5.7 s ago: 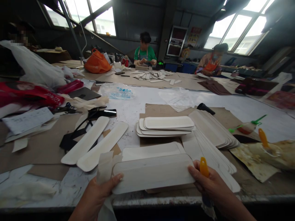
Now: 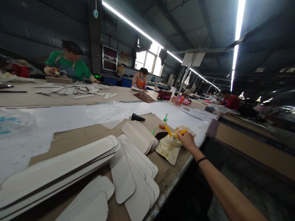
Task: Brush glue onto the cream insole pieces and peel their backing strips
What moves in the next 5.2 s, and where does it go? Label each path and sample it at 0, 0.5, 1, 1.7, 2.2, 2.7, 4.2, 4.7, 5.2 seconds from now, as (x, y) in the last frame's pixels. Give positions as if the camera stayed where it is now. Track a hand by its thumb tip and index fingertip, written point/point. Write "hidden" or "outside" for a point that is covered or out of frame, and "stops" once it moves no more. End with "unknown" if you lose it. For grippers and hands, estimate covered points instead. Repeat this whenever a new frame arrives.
yellow-handled glue brush: (180, 133) hidden hidden outside outside outside outside (73, 216) outside

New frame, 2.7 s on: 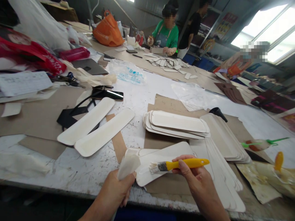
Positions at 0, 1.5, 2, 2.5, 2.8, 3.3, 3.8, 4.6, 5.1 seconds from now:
yellow-handled glue brush: (179, 165) (196, 170) (201, 167) (199, 187) (164, 180) (177, 194) (184, 192) (177, 186) (221, 198)
bunch of translucent backing strips: (126, 172) hidden hidden (118, 168) (134, 178) (135, 183) (147, 188) (137, 186) (129, 180)
single translucent backing strip: hidden hidden hidden hidden hidden (161, 172) (168, 171) (159, 168) (179, 194)
right hand: (179, 159)/(176, 160) (198, 166)/(193, 164) (198, 168)/(193, 165) (195, 179)/(182, 186) (146, 182)/(149, 183) (163, 180)/(157, 180) (170, 178)/(163, 183) (164, 175)/(162, 180) (202, 177)/(191, 175)

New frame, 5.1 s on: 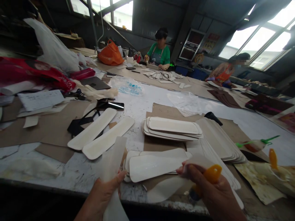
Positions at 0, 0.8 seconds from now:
yellow-handled glue brush: (206, 182) (149, 158)
bunch of translucent backing strips: (130, 176) (120, 172)
single translucent backing strip: (173, 183) (162, 175)
right hand: (189, 165)/(183, 168) (143, 171)/(151, 170)

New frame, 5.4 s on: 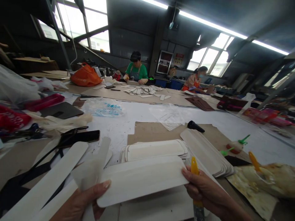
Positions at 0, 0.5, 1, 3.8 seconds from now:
yellow-handled glue brush: (196, 187) (198, 159) (187, 189) (141, 200)
bunch of translucent backing strips: (90, 178) (98, 181) hidden outside
cream insole piece: (143, 179) (157, 147) (157, 151) (157, 151)
left hand: (112, 183)/(111, 186) (114, 181)/(108, 178) unknown
right hand: (182, 169)/(189, 179) (180, 148)/(188, 158) (178, 167)/(174, 181) (134, 219)/(143, 217)

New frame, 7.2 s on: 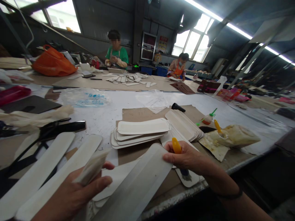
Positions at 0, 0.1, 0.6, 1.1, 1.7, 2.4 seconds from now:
yellow-handled glue brush: (180, 157) (174, 158) (159, 169) (161, 179) (156, 178) (162, 167)
bunch of translucent backing strips: (90, 173) (110, 170) (111, 169) (110, 170) (110, 170) (107, 171)
left hand: (115, 174)/(115, 167) (126, 182)/(124, 173) (139, 176)/(133, 159) (135, 176)/(133, 171) (136, 177)/(133, 170) (138, 177)/(124, 157)
right hand: (161, 156)/(169, 159) (156, 161)/(163, 162) (142, 181)/(139, 171) (146, 183)/(138, 172) (139, 187)/(136, 174) (152, 168)/(153, 176)

